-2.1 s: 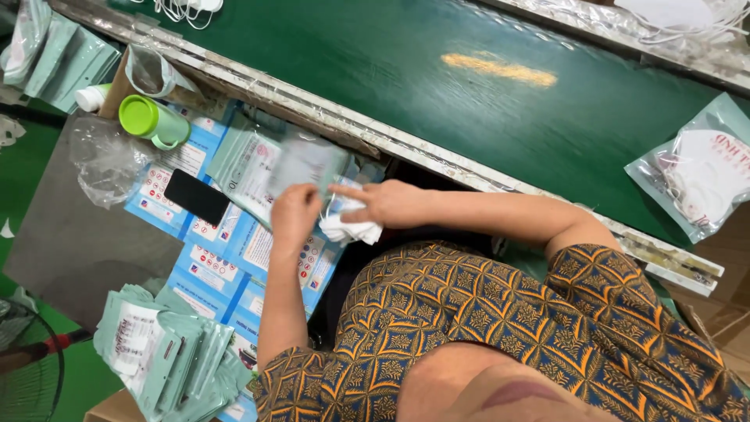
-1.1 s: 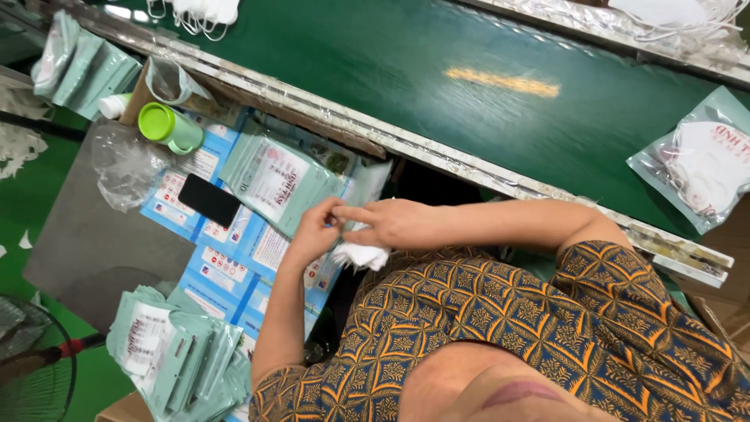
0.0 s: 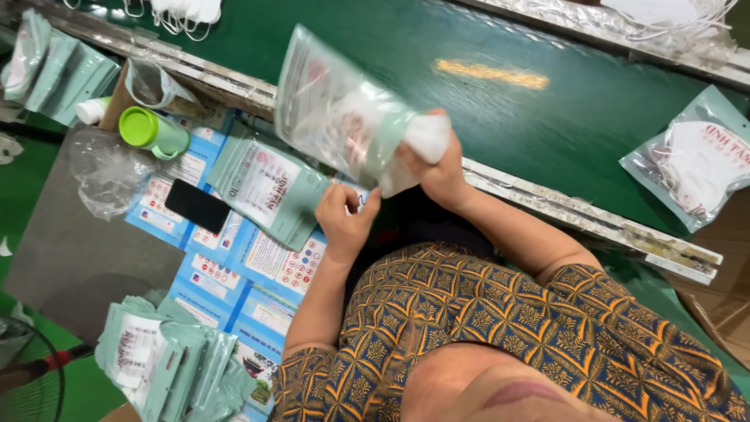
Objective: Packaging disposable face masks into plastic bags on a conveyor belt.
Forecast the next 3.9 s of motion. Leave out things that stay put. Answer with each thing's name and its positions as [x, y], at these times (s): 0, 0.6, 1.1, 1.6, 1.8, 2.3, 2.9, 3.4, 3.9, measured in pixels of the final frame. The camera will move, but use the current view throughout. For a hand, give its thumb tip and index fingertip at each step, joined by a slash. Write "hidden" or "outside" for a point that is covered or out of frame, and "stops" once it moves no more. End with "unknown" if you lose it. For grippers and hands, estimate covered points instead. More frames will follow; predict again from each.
green and clear plastic bag: [342, 115] [322, 102] [401, 161] [395, 192] [392, 194] [389, 196] [390, 184] [418, 185] [421, 184]
stack of white face masks: [404, 138] [374, 132] [401, 164] [402, 209] [399, 208] [393, 207] [395, 200] [420, 199] [426, 197]
left hand: [378, 193]/[357, 193] [354, 181]/[352, 172] [410, 218]/[409, 202] [393, 202]/[386, 179] [385, 195]/[383, 183] [380, 183]/[376, 179] [333, 174]/[331, 167] [361, 174]/[363, 165] [390, 173]/[393, 175]
right hand: [399, 146]/[404, 132] [400, 166]/[392, 151] [419, 180]/[402, 167] [406, 190]/[398, 182] [407, 180]/[393, 170] [394, 187]/[390, 173] [438, 160]/[431, 132] [437, 150]/[426, 154] [418, 168]/[415, 164]

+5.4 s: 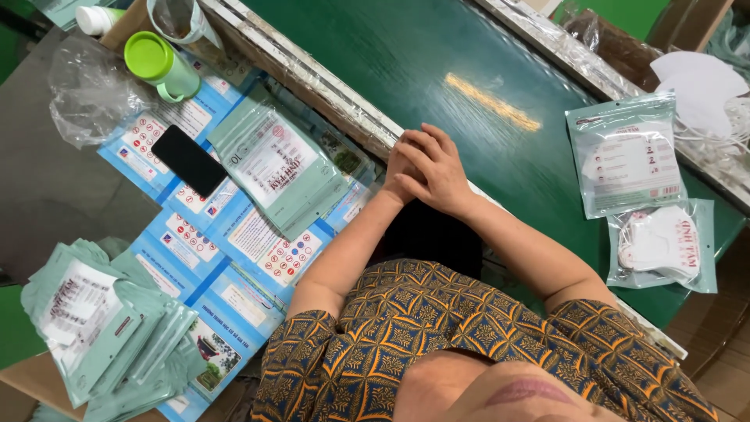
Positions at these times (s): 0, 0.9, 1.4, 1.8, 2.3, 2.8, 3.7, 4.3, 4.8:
stack of white face masks: hidden hidden hidden outside outside [349, 2] [442, 108] [447, 110] [441, 150]
left hand: [434, 154]/[431, 143] [427, 156]/[427, 145] [403, 170]/[408, 141] [403, 177]/[408, 140] [408, 165]/[408, 144] [359, 26]/outside [418, 160]/[409, 91] [422, 137]/[419, 104] [416, 165]/[416, 145]
right hand: [399, 177]/[398, 146] [401, 176]/[402, 140] [402, 175]/[405, 141] [402, 179]/[404, 144] [407, 184]/[414, 146] [418, 161]/[431, 121] [431, 141]/[450, 102] [424, 137]/[448, 94] [426, 157]/[428, 121]

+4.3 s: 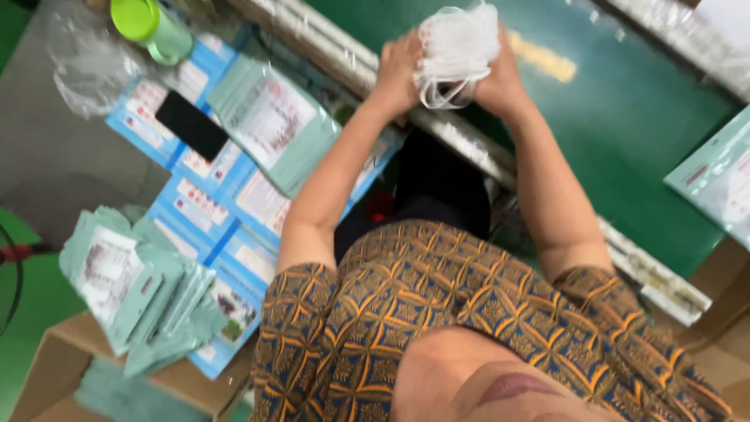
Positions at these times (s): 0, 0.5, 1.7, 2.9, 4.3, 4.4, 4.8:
stack of white face masks: [457, 49] [444, 98] [436, 106] [401, 150] [380, 86] [395, 112] [393, 153]
green and clear plastic bag: hidden [279, 133] [274, 144] [305, 114] [372, 79] [404, 106] [414, 175]
left hand: [438, 82]/[433, 44] [428, 116]/[426, 93] [321, 159]/[321, 145] [310, 133]/[300, 113] [396, 169]/[392, 166] [414, 182]/[413, 172] [396, 203]/[397, 153]
right hand: [439, 83]/[465, 29] [440, 106]/[442, 64] [479, 79]/[469, 56] [406, 155]/[396, 111] [406, 124]/[395, 106] [417, 137]/[397, 110] [402, 196]/[397, 190]

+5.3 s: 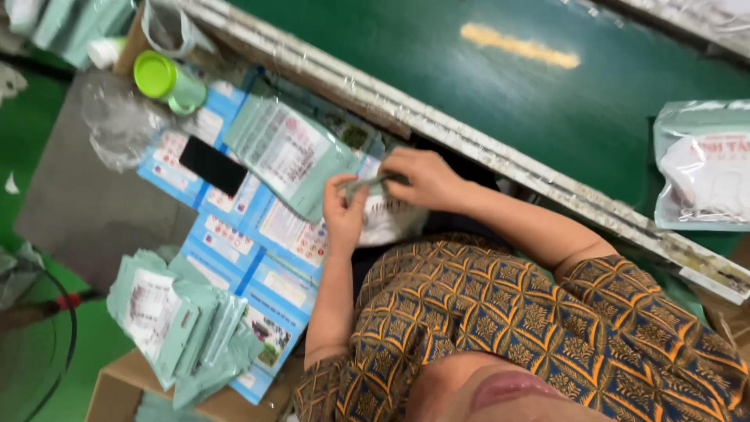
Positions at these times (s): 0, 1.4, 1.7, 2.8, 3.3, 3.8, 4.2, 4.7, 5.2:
stack of white face masks: [387, 219] [694, 104] [694, 104] [694, 104] hidden hidden hidden hidden hidden
green and clear plastic bag: [384, 209] [681, 102] [681, 102] [681, 102] hidden hidden hidden hidden hidden
stack of white face masks: hidden outside outside outside outside outside [415, 42] [459, 63] [476, 70]
left hand: [368, 189]/[362, 185] [403, 136]/[394, 110] [417, 138]/[404, 99] [421, 138]/[404, 101] [345, 73]/[332, 47] outside [403, 50]/[417, 30] [446, 110]/[432, 47] [459, 98]/[464, 73]
right hand: [390, 188]/[382, 172] [445, 167]/[448, 130] [415, 142]/[415, 110] [422, 138]/[426, 106] [431, 136]/[433, 108] [431, 139]/[432, 111] [440, 111]/[454, 60] [452, 97]/[479, 41] [465, 101]/[473, 75]

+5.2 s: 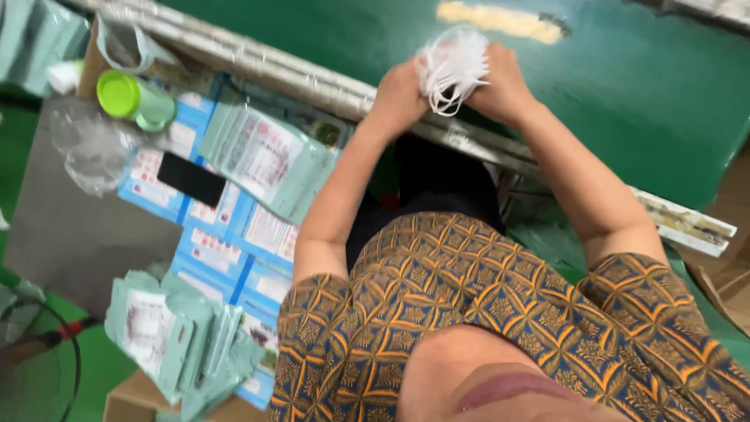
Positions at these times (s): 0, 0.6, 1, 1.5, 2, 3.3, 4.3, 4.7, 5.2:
stack of white face masks: [454, 64] [387, 164] [383, 225] [384, 226] [386, 226] [379, 109] [395, 160] [401, 178] [359, 163]
green and clear plastic bag: [270, 158] [270, 158] [274, 154] [274, 156] [278, 158] [363, 58] [395, 165] [383, 176] [317, 179]
left hand: [439, 95]/[441, 68] [300, 173]/[297, 160] [292, 185]/[290, 174] [285, 190]/[284, 178] [270, 178]/[269, 178] [366, 160]/[363, 149] [401, 181]/[393, 142] [381, 138]/[377, 130] [310, 146]/[304, 142]
right hand: [446, 97]/[451, 70] [403, 170]/[392, 148] [391, 221]/[380, 212] [391, 224]/[376, 212] [393, 221]/[375, 211] [407, 133]/[408, 102] [409, 170]/[408, 158] [398, 142]/[396, 125] [457, 68]/[459, 62]

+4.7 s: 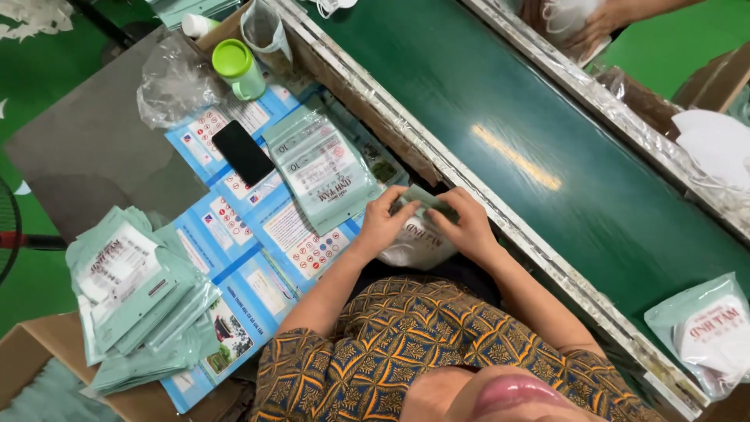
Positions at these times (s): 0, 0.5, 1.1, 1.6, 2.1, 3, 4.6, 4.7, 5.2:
stack of white face masks: [416, 244] [393, 215] hidden hidden hidden hidden hidden hidden hidden
green and clear plastic bag: [417, 231] [390, 201] [732, 216] hidden hidden hidden hidden hidden hidden
stack of white face masks: hidden hidden outside outside outside outside hidden [415, 33] [507, 135]
left hand: [416, 206]/[414, 198] [366, 181]/[362, 176] [434, 153]/[434, 146] [504, 140]/[510, 121] [501, 141]/[508, 118] [440, 212]/[443, 189] unknown
right hand: [431, 214]/[435, 201] [495, 184]/[497, 181] [681, 227]/[708, 216] [443, 175]/[443, 155] [441, 172]/[441, 154] [440, 174]/[440, 156] [450, 176]/[457, 148] [456, 173]/[465, 144] [487, 162]/[498, 140]

